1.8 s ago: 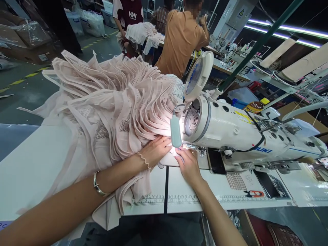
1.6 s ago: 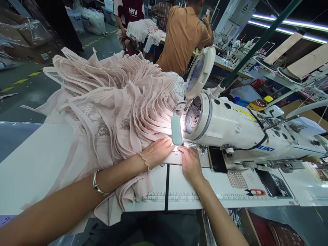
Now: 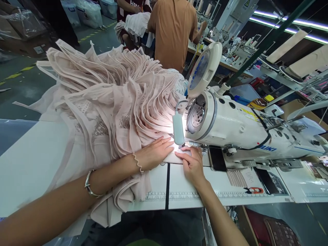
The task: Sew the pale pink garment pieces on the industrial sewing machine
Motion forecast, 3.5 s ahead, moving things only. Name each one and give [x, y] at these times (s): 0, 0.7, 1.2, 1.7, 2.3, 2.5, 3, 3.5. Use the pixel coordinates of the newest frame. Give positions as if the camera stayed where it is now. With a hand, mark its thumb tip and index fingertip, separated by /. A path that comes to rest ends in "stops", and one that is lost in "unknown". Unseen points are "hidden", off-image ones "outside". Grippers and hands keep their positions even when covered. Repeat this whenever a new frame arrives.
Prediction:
pale pink lace garment piece: [172, 154] [172, 153] [172, 149] [170, 141] stops
left hand: [166, 151]/[171, 152] [167, 150]/[175, 148] [170, 144]/[173, 144] [170, 143]/[173, 138] [173, 147]/[173, 139] [173, 148]/[175, 138] [173, 147]/[174, 140] [173, 146]/[174, 141]
right hand: [186, 155]/[175, 153] [185, 156]/[175, 150] [185, 153]/[175, 145] [186, 153]/[178, 142] [187, 149]/[179, 150] [188, 149]/[180, 147] [186, 151]/[178, 145] [185, 152]/[177, 143]

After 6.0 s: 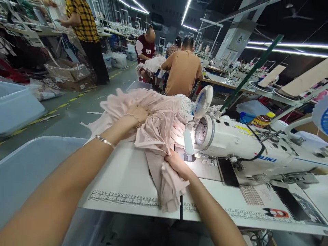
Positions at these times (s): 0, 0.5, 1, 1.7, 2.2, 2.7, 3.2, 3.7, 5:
bundle of pale pink garment pieces: [141, 123] [139, 126] [137, 129] [133, 130] stops
pale pink lace garment piece: hidden hidden hidden [178, 183] [176, 182] [178, 166] [182, 168] [181, 168] [179, 163]

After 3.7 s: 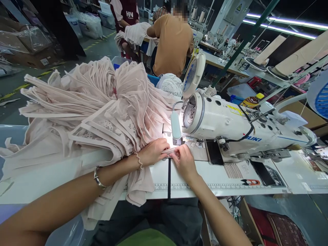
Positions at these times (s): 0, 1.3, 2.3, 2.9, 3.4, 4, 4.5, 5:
pale pink lace garment piece: [169, 152] [167, 148] [163, 146] [166, 144] [165, 143] [165, 142] [164, 146] [166, 145]
left hand: [167, 154]/[165, 153] [170, 156]/[177, 152] [172, 157]/[174, 151] [170, 156]/[178, 151] [171, 154]/[177, 151] [174, 154]/[178, 150] [173, 152]/[173, 154] [175, 152]/[179, 148]
right hand: [173, 152]/[174, 154] [190, 150]/[188, 147] [182, 146]/[180, 147] [181, 148]/[180, 150] [182, 147]/[179, 150] [180, 154]/[175, 145] [181, 150]/[175, 144] [185, 148]/[176, 142]

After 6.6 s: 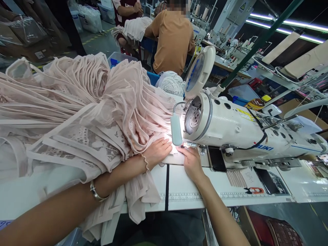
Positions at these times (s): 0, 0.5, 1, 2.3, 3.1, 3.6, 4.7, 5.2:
left hand: [169, 149]/[170, 149] [170, 148]/[171, 148] [169, 152]/[172, 153] [172, 150]/[169, 155] [171, 150]/[169, 156] [170, 149]/[168, 155] [167, 152]/[172, 152] [169, 149]/[172, 149]
right hand: [187, 153]/[175, 147] [185, 154]/[178, 148] [178, 154]/[177, 158] [181, 154]/[176, 154] [179, 154]/[175, 154] [178, 153]/[176, 154] [185, 156]/[174, 154] [185, 155]/[175, 152]

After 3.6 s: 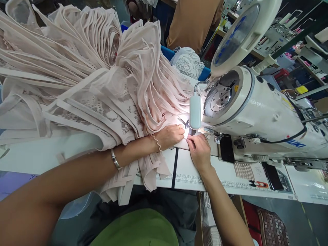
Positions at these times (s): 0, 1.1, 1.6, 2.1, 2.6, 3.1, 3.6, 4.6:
pale pink lace garment piece: [177, 138] [181, 140] [181, 140] [180, 134] [178, 125] [177, 117] stops
left hand: [181, 133]/[177, 139] [178, 135]/[182, 137] [180, 133]/[183, 133] [181, 129]/[175, 134] [174, 129]/[173, 135] [177, 121]/[179, 122] [177, 122]/[178, 124] [179, 134]/[176, 140]
right hand: [189, 138]/[186, 139] [195, 142]/[184, 139] [195, 141]/[184, 137] [194, 140]/[184, 130] [197, 140]/[188, 129] [198, 139]/[188, 138] [197, 139]/[187, 130] [195, 138]/[186, 129]

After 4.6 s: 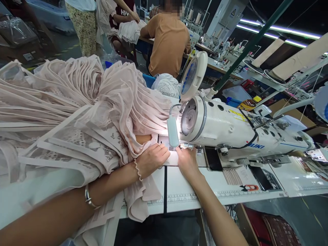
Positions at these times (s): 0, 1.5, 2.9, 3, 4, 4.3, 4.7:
pale pink lace garment piece: hidden [177, 161] [158, 148] [159, 148] [160, 151] [160, 150] [168, 155]
left hand: [165, 152]/[163, 158] [174, 170]/[175, 167] [163, 154]/[169, 150] [162, 155]/[171, 150] [169, 163]/[175, 157] [169, 164]/[175, 157] [167, 156]/[167, 160]
right hand: [182, 153]/[173, 145] [185, 155]/[182, 154] [176, 151]/[175, 152] [176, 154]/[175, 154] [175, 162]/[173, 154] [175, 161]/[171, 151] [177, 156]/[171, 150]

